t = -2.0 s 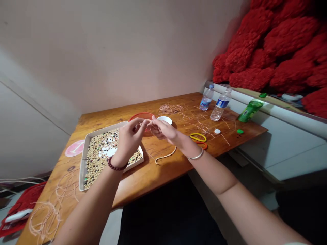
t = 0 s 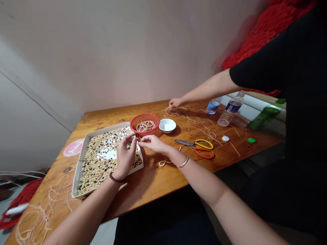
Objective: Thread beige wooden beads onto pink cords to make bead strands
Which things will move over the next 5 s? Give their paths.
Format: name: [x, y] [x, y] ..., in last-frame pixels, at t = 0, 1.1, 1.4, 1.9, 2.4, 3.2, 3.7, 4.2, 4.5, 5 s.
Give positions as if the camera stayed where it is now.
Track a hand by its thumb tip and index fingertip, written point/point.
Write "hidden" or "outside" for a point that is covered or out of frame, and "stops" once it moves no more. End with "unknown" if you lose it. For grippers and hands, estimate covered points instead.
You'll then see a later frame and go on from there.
left hand: [138, 139]/[136, 135] [130, 151]/[128, 155] [131, 151]/[131, 153] [134, 148]/[132, 148] [134, 148]/[129, 147] [137, 148]/[136, 146] stops
right hand: [137, 144]/[140, 145] [141, 136]/[144, 139] [140, 139]/[140, 141] [139, 140]/[146, 144] [139, 145]/[147, 146] [137, 144]/[144, 147] [137, 146]/[139, 147] [137, 145]/[141, 148] [137, 144]/[146, 148] [137, 144]/[146, 148]

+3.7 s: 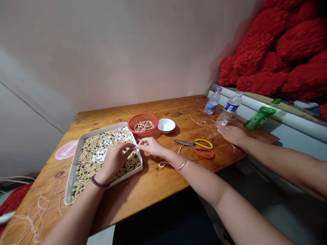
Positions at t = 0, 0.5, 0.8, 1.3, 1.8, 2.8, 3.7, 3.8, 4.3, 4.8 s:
right hand: [136, 147]/[138, 148] [136, 146]/[141, 149] [136, 145]/[145, 149] [136, 145]/[145, 149] [136, 146]/[146, 150] [137, 146]/[146, 150] [136, 150]/[139, 152] [137, 150]/[138, 152] [137, 148]/[140, 150] [137, 148]/[141, 151]

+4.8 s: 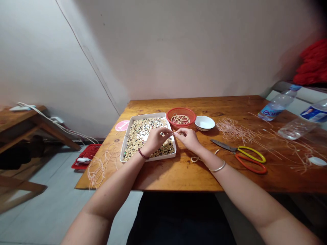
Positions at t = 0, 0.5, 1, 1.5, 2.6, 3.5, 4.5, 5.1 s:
left hand: [173, 134]/[174, 133] [173, 134]/[172, 130] [173, 135]/[170, 129] [172, 137]/[171, 134] [166, 143]/[166, 144] [167, 135]/[168, 136] [172, 136]/[170, 136] [171, 135]/[169, 136]
right hand: [174, 133]/[176, 136] [175, 132]/[176, 136] [175, 133]/[177, 137] [174, 134]/[174, 138] [175, 131]/[178, 138] [173, 134]/[182, 139] [173, 135]/[183, 140] [173, 135]/[175, 138]

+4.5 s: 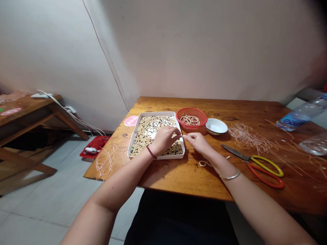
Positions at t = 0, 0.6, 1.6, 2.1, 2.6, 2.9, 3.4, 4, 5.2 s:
left hand: [182, 136]/[179, 135] [181, 135]/[178, 135] [180, 137]/[178, 137] [181, 138]/[177, 137] [180, 138]/[176, 138] [181, 138]/[177, 138] [183, 137]/[178, 131] [183, 136]/[177, 131] [178, 142]/[177, 142]
right hand: [182, 135]/[192, 141] [183, 135]/[185, 138] [182, 136]/[187, 139] [182, 137]/[186, 140] [183, 138]/[186, 141] [182, 138]/[183, 140] [181, 136]/[181, 138] [181, 134]/[188, 139] [180, 135]/[191, 141]

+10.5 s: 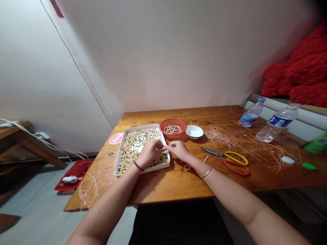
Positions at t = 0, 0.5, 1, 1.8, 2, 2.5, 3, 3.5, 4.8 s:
left hand: [166, 149]/[163, 149] [165, 147]/[164, 146] [165, 147]/[163, 148] [165, 150]/[165, 147] [157, 148]/[161, 142] [163, 156]/[162, 157] [164, 149]/[164, 148] [164, 147]/[164, 147] [164, 148]/[166, 147]
right hand: [165, 146]/[173, 151] [166, 145]/[172, 150] [166, 145]/[172, 151] [166, 143]/[166, 147] [167, 142]/[169, 145] [170, 141]/[173, 143] [165, 145]/[167, 147] [165, 146]/[170, 148] [167, 147]/[169, 149]

